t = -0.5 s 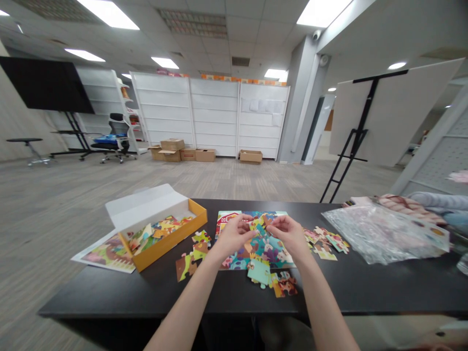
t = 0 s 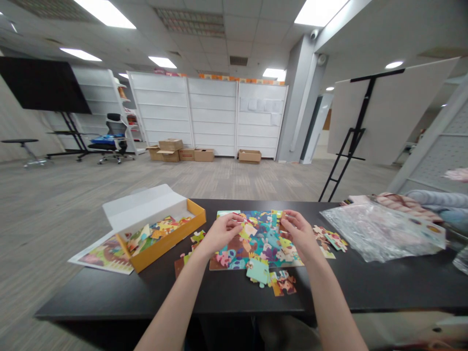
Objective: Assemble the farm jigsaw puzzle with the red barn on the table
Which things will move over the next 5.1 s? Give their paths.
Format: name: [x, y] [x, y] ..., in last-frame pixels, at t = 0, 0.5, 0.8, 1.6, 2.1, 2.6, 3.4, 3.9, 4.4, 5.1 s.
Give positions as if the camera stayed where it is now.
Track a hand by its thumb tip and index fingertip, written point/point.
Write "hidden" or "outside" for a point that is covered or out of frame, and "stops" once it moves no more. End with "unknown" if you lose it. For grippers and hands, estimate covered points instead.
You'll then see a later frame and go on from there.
yellow patterned puzzle piece: [248, 229] [214, 223] [211, 226] [205, 231] [202, 235] stops
teal and yellow puzzle piece: [277, 221] [265, 227] [263, 227] [261, 226] [252, 237] [251, 239] [252, 239] [252, 239] [252, 239] hidden
yellow and orange puzzle piece: hidden hidden hidden hidden hidden hidden hidden hidden [301, 232] [259, 229]
left hand: [244, 227]/[244, 223] [208, 223]/[214, 216] [206, 221]/[208, 218] [200, 226]/[199, 226] [238, 243]/[240, 241] [242, 244]/[241, 247] [241, 243]/[241, 245] [240, 243]/[241, 245] [240, 242]/[241, 245] [255, 230]/[255, 223]
right hand: [281, 218]/[283, 214] [268, 226]/[270, 223] [265, 228]/[268, 227] [265, 228]/[270, 229] [261, 240]/[260, 243] [259, 244]/[259, 251] [334, 239]/[337, 240] [348, 237]/[348, 236] [300, 234]/[299, 229] [262, 227]/[262, 222]

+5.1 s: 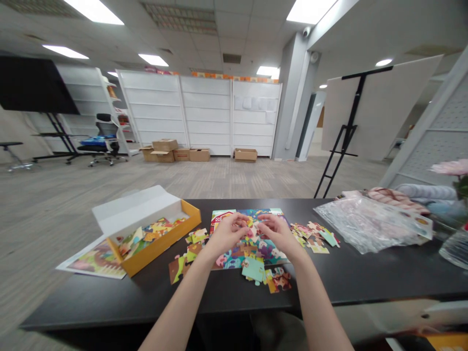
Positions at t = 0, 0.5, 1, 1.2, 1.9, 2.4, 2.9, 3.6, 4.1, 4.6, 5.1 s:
brown farmer puzzle piece: [279, 280] [279, 280] [279, 280] [279, 280] [279, 280] [279, 280] [279, 280] [289, 255] [263, 224] [247, 224] [241, 228]
yellow and orange puzzle piece: [253, 227] [264, 222] [261, 228] [258, 230] [261, 232] [261, 232] [261, 232] hidden hidden hidden hidden
left hand: [250, 229]/[250, 222] [237, 234]/[241, 231] [232, 235]/[234, 233] [238, 241]/[242, 238] [237, 247]/[239, 248] [233, 246]/[236, 249] [282, 298]/[271, 274] [283, 261]/[285, 256] [264, 226]/[266, 219] [240, 221]/[241, 219] [227, 230]/[231, 230]
right hand: [256, 225]/[257, 221] [267, 218]/[265, 217] [264, 230]/[263, 227] [262, 233]/[262, 231] [306, 236]/[307, 236] [296, 248]/[297, 245] [284, 237]/[283, 237] [291, 227]/[290, 228] [265, 232]/[265, 234] [254, 221]/[258, 221] [256, 226]/[254, 225]

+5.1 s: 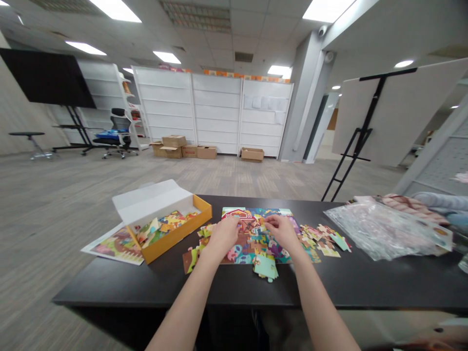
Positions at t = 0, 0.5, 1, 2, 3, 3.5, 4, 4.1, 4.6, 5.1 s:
left hand: [237, 227]/[241, 227] [244, 232]/[247, 231] [248, 232]/[248, 233] [248, 232]/[253, 228] [252, 232]/[251, 228] [253, 234]/[256, 236] stops
right hand: [266, 225]/[264, 224] [265, 227]/[260, 226] [264, 231]/[260, 230] [263, 246]/[266, 238] [264, 244]/[263, 237] [274, 229]/[274, 227] [271, 232]/[269, 228] [270, 232]/[269, 228] [268, 230]/[265, 225] [268, 229]/[263, 229]

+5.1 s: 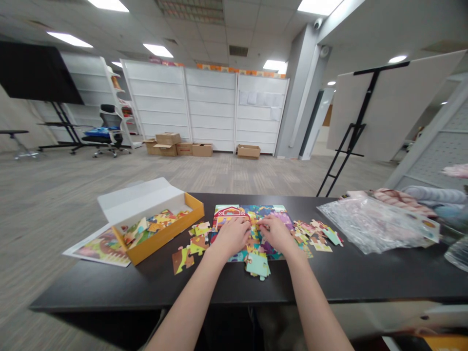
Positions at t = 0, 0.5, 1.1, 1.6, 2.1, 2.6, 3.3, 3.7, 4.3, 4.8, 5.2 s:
pink pig puzzle piece: hidden hidden hidden [300, 228] [287, 221] [242, 233] [238, 236] [243, 225] [235, 235] [227, 249] [228, 254]
left hand: [249, 232]/[250, 232] [250, 232]/[250, 232] [247, 233]/[251, 233] [229, 213]/[233, 213] [235, 217]/[239, 216] [240, 230]/[245, 228] [238, 239]/[239, 236] [247, 228]/[246, 218] [242, 233]/[238, 224] [228, 247]/[226, 243] [227, 267]/[230, 247]
right hand: [262, 226]/[256, 226] [260, 225]/[257, 224] [300, 219]/[301, 218] [305, 229]/[306, 227] [292, 218]/[295, 214] [247, 228]/[247, 223] [241, 233]/[241, 230] [246, 228]/[251, 221] [239, 241]/[234, 225] [233, 259]/[228, 246] [235, 266]/[230, 246]

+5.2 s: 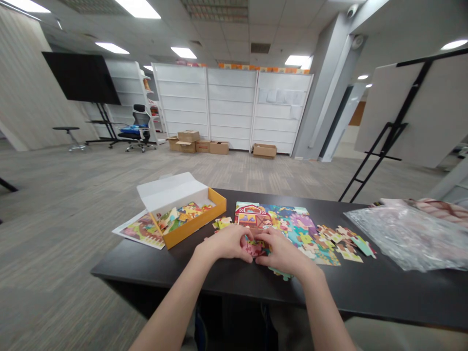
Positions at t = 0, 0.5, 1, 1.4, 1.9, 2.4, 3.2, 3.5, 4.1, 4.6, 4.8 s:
yellow-green puzzle piece: hidden hidden hidden hidden [223, 241] [222, 237] [239, 235] [237, 236] [242, 233] [254, 236] [256, 237]
left hand: [251, 262]/[253, 243] [252, 262]/[254, 245] [254, 257]/[254, 244] [255, 258]/[252, 243] [232, 235]/[237, 228] [216, 246]/[218, 232] [238, 241]/[242, 226] [233, 239]/[238, 225] [240, 237]/[242, 224] [253, 241]/[253, 230] [254, 240]/[254, 233]
right hand: [257, 262]/[252, 242] [273, 261]/[268, 248] [280, 262]/[278, 257] [281, 245]/[280, 244] [280, 235]/[279, 238] [285, 231]/[284, 234] [281, 234]/[279, 237] stops

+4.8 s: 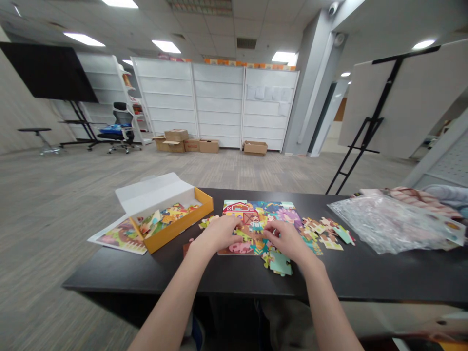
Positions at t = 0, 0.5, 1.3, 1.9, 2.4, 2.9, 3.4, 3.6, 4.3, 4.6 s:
yellow patterned puzzle piece: [208, 222] [208, 222] [208, 222] [208, 222] [208, 222] [208, 222] [212, 223] [213, 222] [227, 227] [228, 232]
left hand: [240, 237]/[241, 230] [237, 236]/[240, 231] [241, 235]/[244, 234] [243, 238]/[245, 233] [244, 238]/[246, 234] [245, 237]/[246, 235] [205, 217]/[210, 214] [213, 225]/[213, 218] [222, 232]/[226, 220] [222, 238]/[227, 232]
right hand: [265, 231]/[265, 236] [265, 232]/[265, 236] [257, 241]/[254, 244] [253, 255]/[250, 248] [255, 247]/[254, 242] [255, 243]/[254, 242] [260, 235]/[260, 237] stops

